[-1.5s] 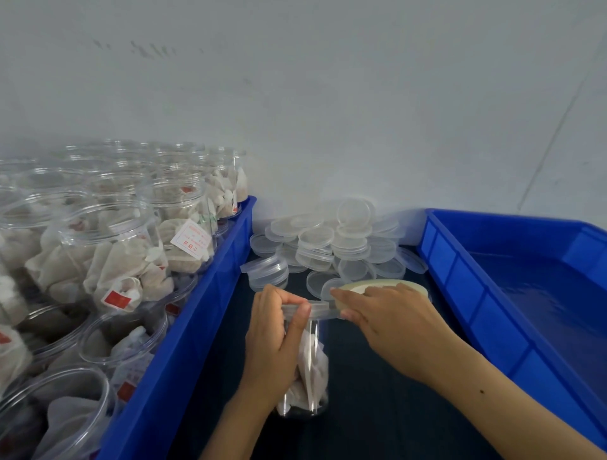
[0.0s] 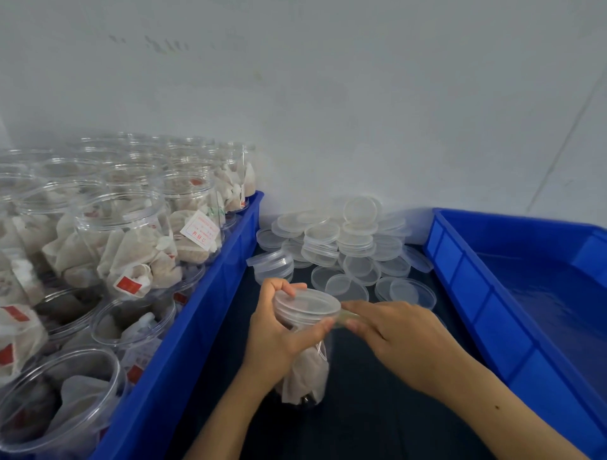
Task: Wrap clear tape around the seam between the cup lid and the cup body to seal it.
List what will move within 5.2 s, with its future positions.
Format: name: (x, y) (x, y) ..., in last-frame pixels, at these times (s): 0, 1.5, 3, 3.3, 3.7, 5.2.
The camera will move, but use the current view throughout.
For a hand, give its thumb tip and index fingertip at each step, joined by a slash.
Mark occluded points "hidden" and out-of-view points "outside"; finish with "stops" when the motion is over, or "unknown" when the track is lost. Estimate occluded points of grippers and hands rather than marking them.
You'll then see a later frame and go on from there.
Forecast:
lidded clear cup of tea bags: (305, 349) (306, 357) (291, 356) (288, 357) (293, 350) (286, 360)
roll of clear tape: (379, 321) (385, 323) (367, 327) (363, 336) (356, 333) (362, 319)
left hand: (334, 326)/(299, 295) (338, 327)/(289, 302) (309, 316)/(293, 308) (303, 315)/(289, 309) (309, 311)/(290, 299) (294, 324)/(280, 315)
right hand: (347, 312)/(333, 297) (336, 316)/(326, 272) (328, 304)/(327, 316) (322, 312)/(319, 320) (326, 314)/(304, 279) (321, 315)/(300, 296)

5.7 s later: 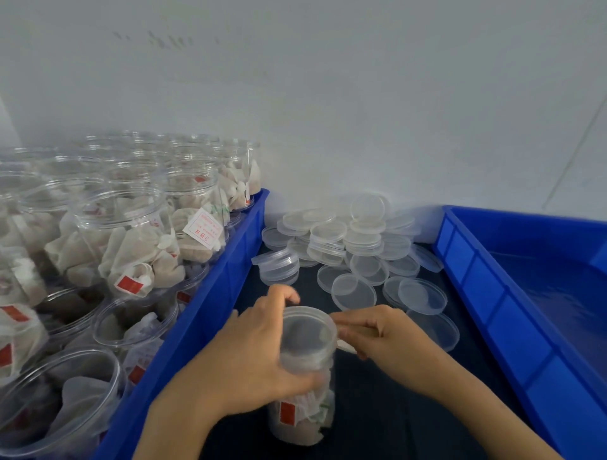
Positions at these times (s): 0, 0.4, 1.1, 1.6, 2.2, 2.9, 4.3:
lidded clear cup of tea bags: (303, 377) (306, 382) (298, 360) (316, 368) (320, 369) (322, 376) (321, 369)
roll of clear tape: (377, 340) (384, 345) (390, 344) (390, 338) (394, 331) (400, 354) (385, 334)
left hand: (334, 392)/(311, 304) (343, 390)/(341, 326) (345, 354)/(302, 291) (328, 374)/(331, 306) (325, 376)/(343, 305) (365, 373)/(334, 320) (327, 346)/(320, 296)
right hand: (330, 329)/(309, 319) (349, 337)/(329, 315) (359, 336)/(336, 315) (355, 329)/(341, 319) (351, 326)/(325, 303) (356, 345)/(335, 334) (356, 327)/(326, 308)

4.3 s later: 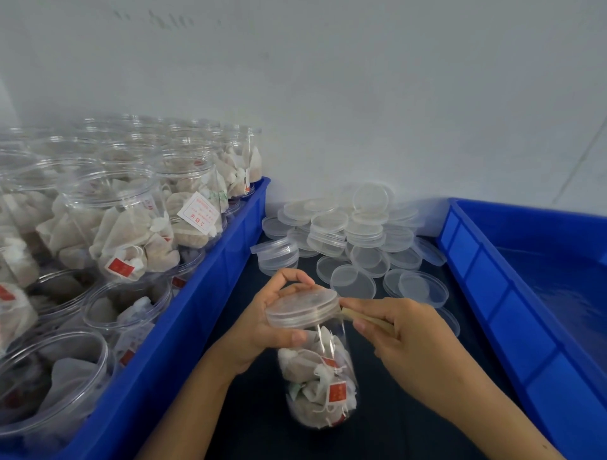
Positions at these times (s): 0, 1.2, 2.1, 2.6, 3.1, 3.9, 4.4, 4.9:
lidded clear cup of tea bags: (314, 359) (316, 351) (322, 354) (325, 357) (332, 363) stops
roll of clear tape: (381, 324) (394, 327) (388, 308) (417, 326) (438, 350) (423, 334) (413, 326) (403, 314)
left hand: (320, 335)/(317, 285) (361, 336)/(333, 277) (366, 348)/(343, 282) (370, 350)/(344, 285) (376, 346)/(339, 286) (374, 345)/(338, 290) (376, 341)/(338, 288) (376, 338)/(339, 284)
right hand: (352, 317)/(321, 296) (352, 315)/(359, 327) (371, 306)/(378, 312) (378, 323)/(378, 323) (394, 344)/(388, 326) (400, 342)/(379, 317) (374, 317)/(366, 299) (367, 302)/(360, 279)

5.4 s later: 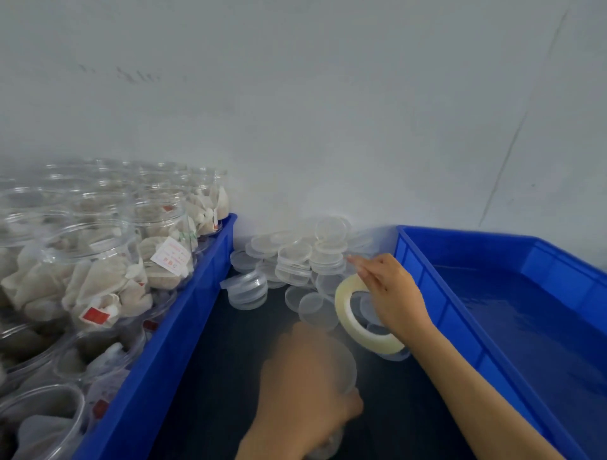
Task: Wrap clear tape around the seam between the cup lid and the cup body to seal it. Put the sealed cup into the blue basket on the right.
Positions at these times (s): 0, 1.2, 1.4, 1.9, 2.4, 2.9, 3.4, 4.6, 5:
lidded clear cup of tea bags: (324, 400) (317, 387) (320, 385) (311, 368) (349, 347) outside (529, 346) (424, 248) (433, 242)
roll of clear tape: (372, 314) (423, 375) stops
left hand: (365, 393)/(330, 330) (349, 408)/(300, 332) (324, 369)/(316, 338) (317, 342)/(318, 330) (362, 332)/(348, 298) outside (547, 352)/(507, 296) (422, 250)/(420, 230) (419, 239)/(418, 235)
right hand: (360, 265)/(350, 251) (378, 387)/(368, 339) (361, 324)/(343, 303) (337, 299)/(308, 302) (366, 292)/(347, 286) outside (524, 334)/(533, 276) (425, 257)/(431, 250) (434, 233)/(430, 223)

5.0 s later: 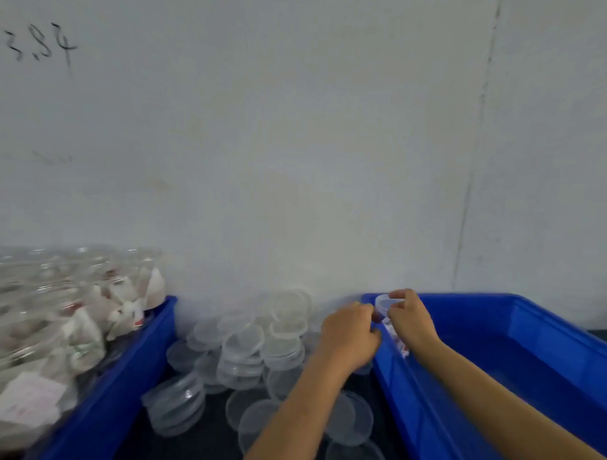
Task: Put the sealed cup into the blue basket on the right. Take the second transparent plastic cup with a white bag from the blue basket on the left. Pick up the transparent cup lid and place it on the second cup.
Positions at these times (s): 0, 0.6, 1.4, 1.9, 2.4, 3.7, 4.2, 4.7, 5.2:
lidded clear cup of tea bags: (395, 323) (382, 330) stops
clear cup with white bags: (28, 365) (28, 365) (8, 390) (200, 361) (249, 450) (244, 455) (240, 459) (239, 457) (251, 455)
transparent round cup lid: (264, 427) (264, 427) (264, 427) hidden hidden (275, 405) outside (255, 435) (239, 449)
left hand: (375, 324)/(375, 316) outside/(129, 434) outside (149, 431)/(87, 387) outside/(196, 459) outside/(193, 452) outside outside/(180, 457) outside
right hand: (394, 311)/(390, 296) (92, 446)/(55, 453) outside (107, 449)/(168, 360) outside/(233, 451) (250, 409)/(266, 371) outside (245, 432)/(259, 396) outside/(225, 411)

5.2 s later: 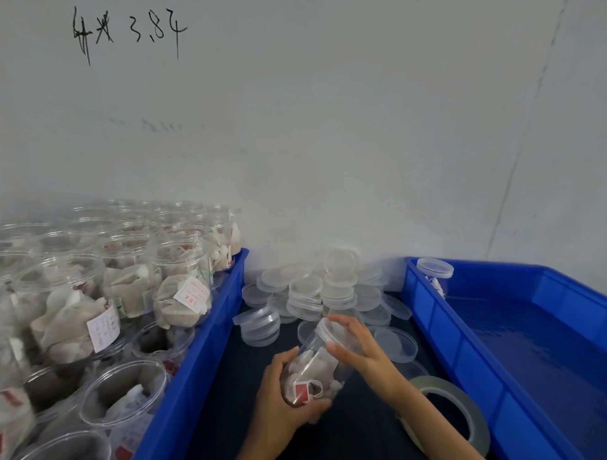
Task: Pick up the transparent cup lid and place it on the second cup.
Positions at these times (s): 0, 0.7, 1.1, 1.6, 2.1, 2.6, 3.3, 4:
clear cup with white bags: (318, 368) (311, 366) (311, 368) (311, 370) (311, 372) (296, 365) (311, 374) (303, 374)
transparent round cup lid: (340, 338) (339, 338) (334, 335) (328, 340) (325, 333) (323, 327) (322, 335) (328, 345)
left hand: (335, 412)/(304, 349) (306, 373)/(293, 349) unknown
right hand: (325, 346)/(324, 317) (332, 344)/(326, 318) (331, 355)/(314, 315) (332, 371)/(301, 325) (313, 330)/(292, 310) (305, 314)/(303, 299) (303, 340)/(286, 320) (315, 343)/(301, 321)

